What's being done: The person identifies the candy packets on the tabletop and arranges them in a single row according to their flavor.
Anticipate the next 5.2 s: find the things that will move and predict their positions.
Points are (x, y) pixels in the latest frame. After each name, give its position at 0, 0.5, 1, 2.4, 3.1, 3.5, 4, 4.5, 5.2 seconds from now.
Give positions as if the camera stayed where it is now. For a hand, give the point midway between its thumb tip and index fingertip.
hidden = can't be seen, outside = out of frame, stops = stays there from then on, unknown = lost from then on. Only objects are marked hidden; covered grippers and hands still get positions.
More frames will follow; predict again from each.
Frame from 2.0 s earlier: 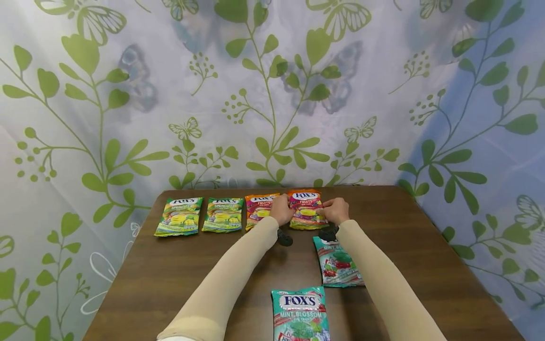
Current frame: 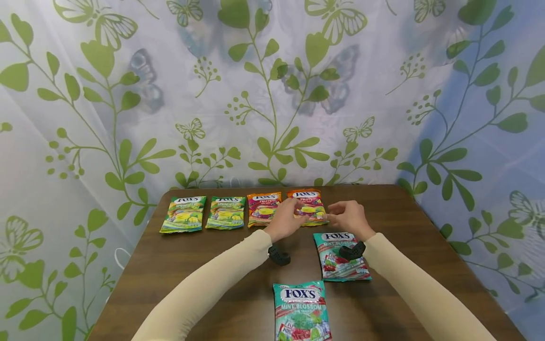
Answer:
teal Fox's Mint Blossom candy packet: (341, 257) (341, 257) (341, 256) (341, 257) (346, 250) (351, 234) (353, 214) (352, 209) (348, 207)
left hand: (310, 213) (315, 234) (320, 253) (331, 257) (337, 250) (342, 235) (345, 216) (344, 208) (341, 210)
right hand: (331, 213) (336, 236) (358, 246) (361, 254) (367, 248) (371, 232) (373, 214) (371, 209) (367, 207)

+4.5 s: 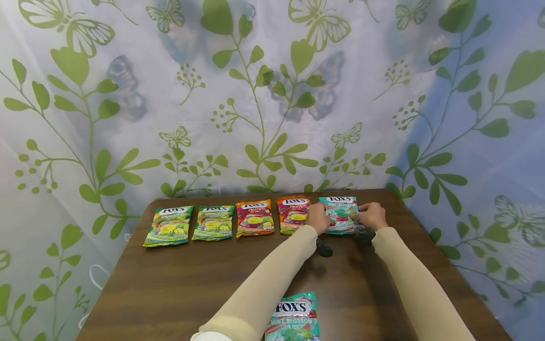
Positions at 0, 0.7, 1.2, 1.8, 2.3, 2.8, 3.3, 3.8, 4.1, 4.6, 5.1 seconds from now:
left hand: (334, 214) (331, 216) (331, 216) (330, 212) (322, 207) (309, 218) (297, 262) (269, 296) (262, 321) (267, 338) (273, 340)
right hand: (361, 214) (357, 213) (357, 212) (358, 210) (351, 202) (330, 218) (320, 252) (324, 288) (326, 302) (321, 324) (318, 331)

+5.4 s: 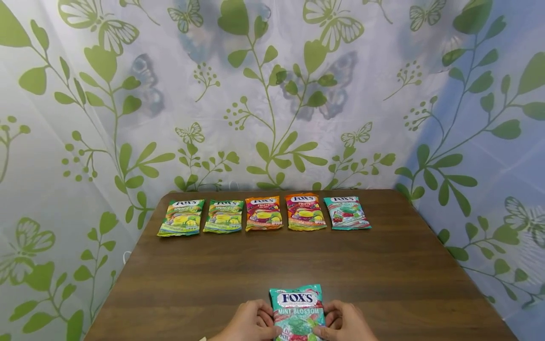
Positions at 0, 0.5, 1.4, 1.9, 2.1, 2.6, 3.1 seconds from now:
teal Fox's Mint Blossom candy packet: (298, 316) (309, 309) (349, 259) (366, 234) (371, 229) (380, 219) (385, 217)
left hand: (280, 326) (294, 314) (336, 259) (355, 233) (361, 226) (371, 218) (377, 215)
right hand: (324, 323) (333, 310) (370, 255) (388, 231) (394, 226) (404, 217) (407, 216)

